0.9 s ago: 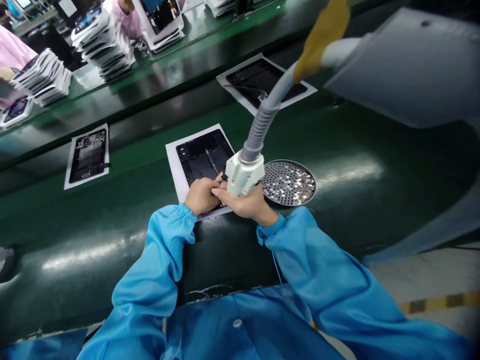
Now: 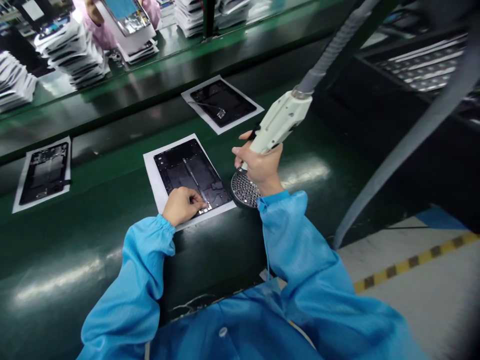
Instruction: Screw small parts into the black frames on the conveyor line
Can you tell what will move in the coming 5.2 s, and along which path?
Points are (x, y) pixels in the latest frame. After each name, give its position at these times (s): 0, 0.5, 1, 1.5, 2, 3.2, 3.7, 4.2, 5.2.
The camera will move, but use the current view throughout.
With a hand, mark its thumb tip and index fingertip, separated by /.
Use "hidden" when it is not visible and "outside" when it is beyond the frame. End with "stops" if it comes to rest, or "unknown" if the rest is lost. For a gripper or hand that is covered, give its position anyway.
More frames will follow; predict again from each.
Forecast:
white electric screwdriver: (279, 122) (273, 125) (271, 126) (291, 125) (298, 125) (264, 131) (261, 134) (239, 159) (226, 181)
left hand: (205, 205)/(203, 206) (205, 205)/(203, 206) (205, 205)/(203, 206) (212, 198)/(211, 200) (241, 187)/(240, 187) (205, 175)/(195, 164) (204, 174)/(194, 164) (206, 177)/(198, 162) (210, 178)/(200, 163)
right hand: (232, 147)/(243, 142) (229, 149)/(238, 142) (228, 149)/(235, 142) (236, 151)/(245, 140) (240, 153)/(249, 142) (226, 154)/(232, 145) (224, 156)/(230, 146) (194, 186)/(207, 185) (186, 204)/(199, 209)

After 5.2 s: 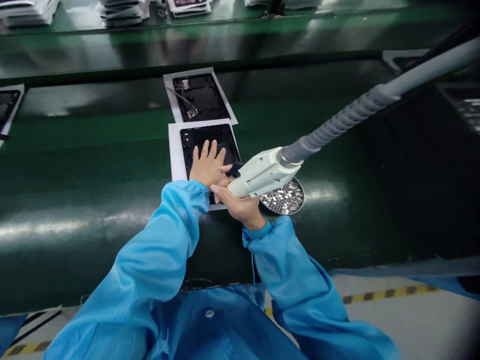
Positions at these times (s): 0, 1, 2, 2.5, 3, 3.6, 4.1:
white electric screwdriver: (263, 173) (300, 158) (258, 162) (252, 157) (237, 150) (359, 126) (326, 132)
black tablet frame with white sheet: (210, 160) (215, 165) (97, 95) (106, 85) stops
black tablet frame with white sheet: (200, 97) (200, 97) (200, 97) (162, 99) (170, 94) (211, 164) (215, 164)
small circuit board with flex cable: (192, 112) (192, 112) (192, 112) (148, 112) (159, 137) (174, 174) (173, 172)
left hand: (232, 167)/(224, 149) (185, 162)/(175, 166) (46, 107)/(27, 97) (165, 133)/(169, 132) (184, 127)/(185, 127) (223, 201)/(223, 200) (178, 180)/(169, 180)
right hand: (208, 186)/(219, 194) (241, 167)/(253, 170) (233, 166)/(243, 168) (228, 171)/(238, 163) (227, 166)/(232, 152) (291, 140)/(301, 135) (279, 148)/(284, 138)

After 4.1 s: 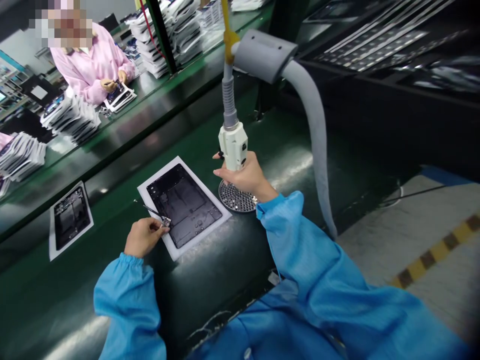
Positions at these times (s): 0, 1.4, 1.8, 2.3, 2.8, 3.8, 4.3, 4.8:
white electric screwdriver: (233, 146) (229, 153) (235, 149) (236, 150) (240, 149) (205, 187) (198, 184) (255, 125)
small circuit board with flex cable: (165, 221) (174, 212) (181, 211) (198, 229) (200, 228) hidden hidden (200, 216)
left hand: (167, 228)/(161, 232) (176, 215)/(178, 214) (181, 213)/(182, 211) (197, 227)/(198, 227) (199, 229)/(198, 231) (202, 224)/(205, 219) (201, 224)/(204, 219) (198, 224)/(201, 219)
right hand: (213, 171)/(214, 162) (212, 177)/(215, 170) (212, 174)/(215, 166) (210, 178)/(215, 166) (212, 178)/(217, 166) (182, 209)/(188, 202) (177, 212)/(176, 194) (221, 158)/(231, 152)

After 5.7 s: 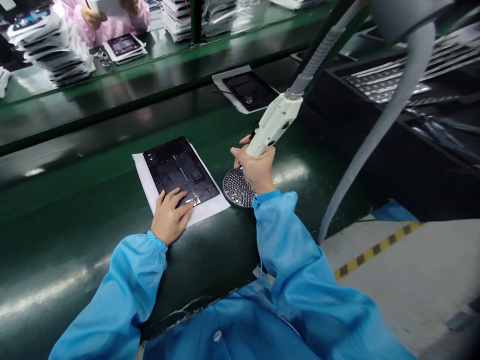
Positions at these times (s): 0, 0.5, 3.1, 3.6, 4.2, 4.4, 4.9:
white electric screwdriver: (275, 124) (277, 123) (199, 182) (195, 190) (239, 136) (245, 133) (237, 145)
black tablet frame with white sheet: (180, 176) (180, 176) (180, 176) (180, 176) (180, 176) (181, 179) (176, 185)
small circuit board with flex cable: (194, 202) (194, 202) (194, 202) (194, 202) (194, 202) (191, 206) (184, 211)
right hand: (233, 149)/(241, 145) (232, 148)/(241, 144) (175, 202)/(181, 183) (176, 203)/(179, 192) (209, 170)/(210, 164) (216, 171)/(226, 144) (225, 168)/(227, 165)

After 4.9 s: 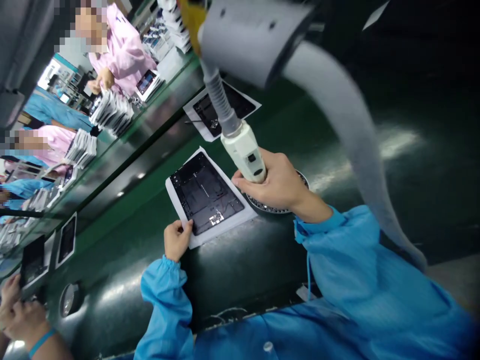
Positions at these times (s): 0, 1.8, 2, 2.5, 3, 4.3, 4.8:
white electric screwdriver: (244, 152) (234, 152) (256, 140) (301, 113) (303, 111) (280, 129) (279, 131)
black tablet frame with white sheet: (206, 193) (140, 177) stops
black tablet frame with white sheet: (223, 108) (199, 125) (200, 161) (203, 195) (199, 188) stops
small circuit board with flex cable: hidden hidden (180, 166) (181, 196) (179, 190) (184, 198) (189, 203)
left hand: (190, 221)/(187, 232) (190, 149)/(187, 146) (187, 192)/(190, 190) (204, 231)/(208, 229) (209, 220)/(213, 219) (184, 201)/(182, 200) (189, 205)/(189, 205)
right hand: (235, 178)/(237, 174) (245, 166)/(237, 131) (238, 163)/(248, 131) (260, 146)/(273, 137) (253, 150)/(261, 141) (246, 158)/(249, 149) (247, 159)/(251, 156)

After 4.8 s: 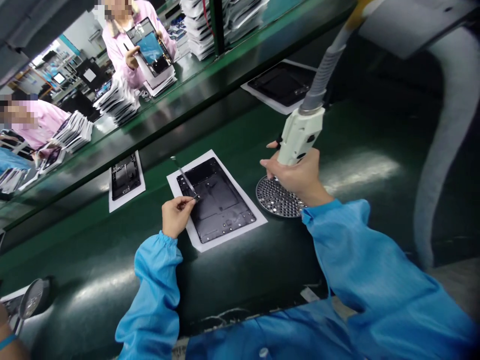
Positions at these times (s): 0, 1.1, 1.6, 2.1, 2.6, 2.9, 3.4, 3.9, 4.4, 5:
white electric screwdriver: (300, 136) (300, 134) (302, 135) (267, 162) (241, 182) (240, 182) (321, 123) (315, 124) (299, 124) (271, 152)
small circuit board with flex cable: (195, 198) (228, 227) (227, 226) (227, 208) stops
left hand: (194, 201)/(193, 201) (224, 225)/(227, 227) (230, 233)/(232, 229) (228, 217)/(233, 212) (229, 217)/(234, 215) (228, 217)/(233, 215) (225, 215)/(231, 213) (225, 215)/(230, 213) (225, 215)/(230, 213) (228, 214)/(225, 206)
right hand: (263, 160)/(268, 157) (262, 162)/(269, 156) (263, 160)/(270, 151) (225, 187)/(236, 192) (215, 198)/(224, 201) (214, 199)/(217, 193) (264, 151)/(276, 147) (263, 150)/(275, 145) (259, 152)/(267, 144) (228, 177)/(236, 175)

